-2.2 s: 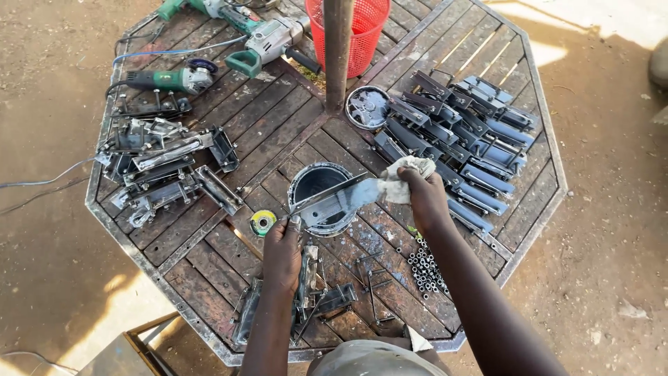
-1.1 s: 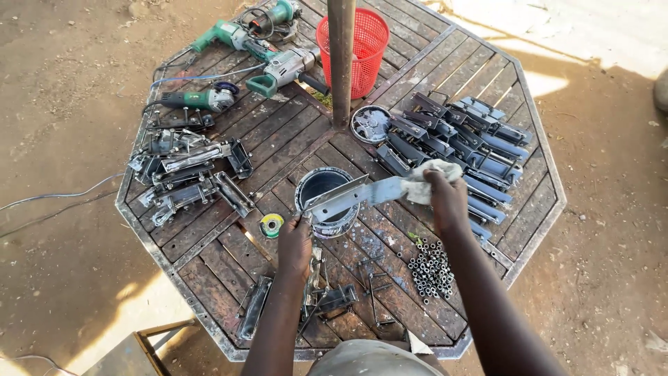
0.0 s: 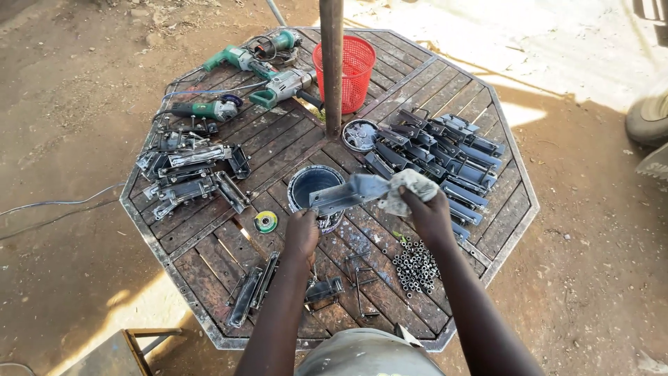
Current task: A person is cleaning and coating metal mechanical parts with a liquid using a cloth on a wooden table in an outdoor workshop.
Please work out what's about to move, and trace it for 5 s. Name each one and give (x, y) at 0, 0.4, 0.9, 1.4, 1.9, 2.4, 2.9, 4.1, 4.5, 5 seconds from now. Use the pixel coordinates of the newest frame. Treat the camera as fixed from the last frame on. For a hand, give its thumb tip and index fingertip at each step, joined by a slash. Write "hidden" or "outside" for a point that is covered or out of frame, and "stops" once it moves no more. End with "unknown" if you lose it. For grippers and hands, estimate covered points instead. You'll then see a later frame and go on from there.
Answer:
paintbrush with rag-wrapped handle: (392, 191) (397, 186) (418, 181) (410, 183) (362, 190) (433, 165) (427, 158) (449, 174) (403, 184) (429, 186)
metal angle bracket with holes: (336, 196) (342, 192) (344, 195) (345, 196) (336, 199) (341, 179) (345, 177) (347, 190) (365, 208) (349, 204)
left hand: (313, 212)/(308, 211) (313, 204)/(313, 203) (314, 210)/(320, 212) (319, 209)/(325, 216) (329, 199)/(337, 207) (311, 201)/(316, 206) (316, 197)/(319, 201) (310, 199)/(314, 195) (328, 210)/(332, 199) (311, 209)/(318, 212)
right hand: (398, 197)/(397, 187) (405, 184)/(407, 180) (424, 182)/(421, 173) (413, 182)/(414, 174) (368, 191)/(369, 179) (443, 165)/(443, 158) (435, 152)/(433, 145) (459, 166)/(459, 161) (417, 167)/(416, 164) (434, 185)/(436, 178)

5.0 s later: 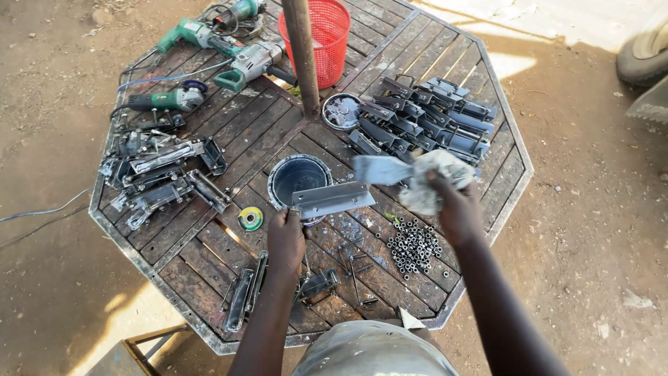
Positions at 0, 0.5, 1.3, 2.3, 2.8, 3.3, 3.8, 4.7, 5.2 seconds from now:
paintbrush with rag-wrapped handle: (417, 178) (406, 174) (385, 161) (316, 167) (323, 175) stops
metal angle bracket with holes: (333, 200) (319, 191) (281, 189) (283, 165) (287, 169) (295, 174) (295, 177) (317, 180) (324, 178)
square steel U-bolt: (359, 281) (359, 281) (359, 281) (359, 281) (359, 281) (359, 281) (360, 250) (346, 192) (347, 193)
left hand: (292, 212)/(300, 212) (285, 210)/(293, 212) (250, 209)/(258, 215) (265, 190)/(271, 195) (265, 190)/(271, 196) (270, 202)/(278, 207) (272, 204)/(281, 210) (324, 222)/(319, 223) (328, 223)/(323, 224)
right hand: (423, 178)/(425, 169) (415, 178)/(415, 168) (395, 165)/(398, 159) (331, 197)/(330, 174) (353, 178)/(355, 173) (340, 255)/(348, 253) (365, 248)/(367, 245) (365, 197)/(360, 194) (360, 192)/(352, 189)

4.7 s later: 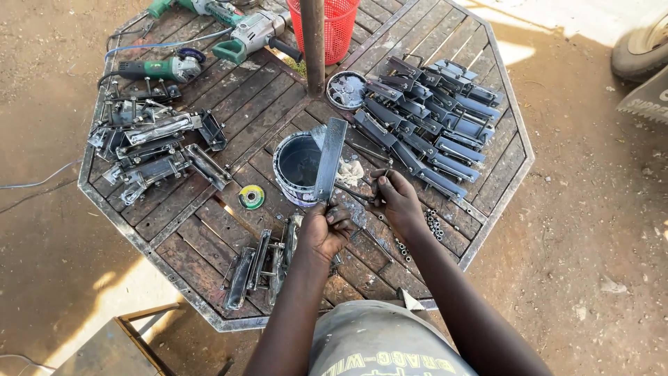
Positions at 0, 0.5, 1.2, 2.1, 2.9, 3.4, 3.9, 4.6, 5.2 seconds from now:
paintbrush with rag-wrapped handle: (348, 167) (348, 167) (348, 167) (348, 167) (348, 167) (348, 167) (348, 167) (342, 151) (368, 134)
metal angle bracket with holes: (330, 160) (339, 157) (341, 155) (351, 208) (345, 190) (329, 197) (324, 183) (280, 185) (279, 174)
square steel U-bolt: (363, 172) (368, 173) (349, 163) (345, 203) (335, 187) (323, 192) (320, 171) (290, 174) (290, 164)
left hand: (335, 204)/(331, 205) (342, 204)/(337, 205) (342, 204)/(337, 211) (332, 214)/(329, 211) (345, 204)/(333, 226) (343, 194)/(324, 213) (336, 194)/(311, 202) (294, 209)/(252, 189) (283, 200)/(257, 179)
right hand: (381, 179)/(375, 176) (380, 173)/(371, 169) (366, 173)/(364, 160) (348, 198)/(347, 189) (350, 196)/(351, 207) (336, 213)/(335, 218) (331, 209)/(327, 215) (351, 161)/(358, 159) (392, 125)/(383, 125)

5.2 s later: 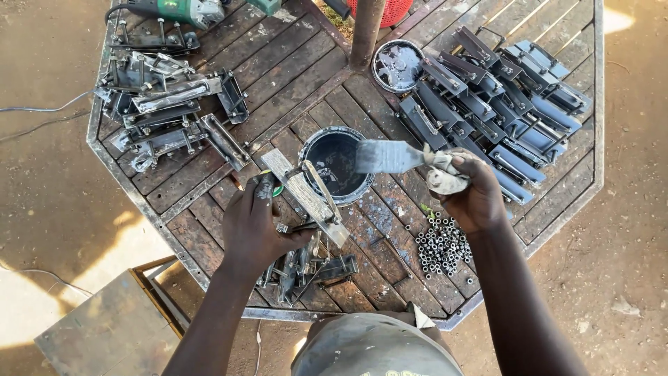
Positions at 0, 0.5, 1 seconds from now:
paintbrush with rag-wrapped handle: (421, 163) (377, 152) (336, 153)
metal angle bracket with holes: (305, 197) (298, 210) (280, 229)
square steel U-bolt: (319, 188) (307, 201) (286, 217)
left hand: (306, 229)/(279, 203) (304, 240)/(267, 204) (283, 255)/(249, 228)
right hand: (455, 160)/(443, 154) (375, 156)/(376, 141) (336, 150)/(344, 145)

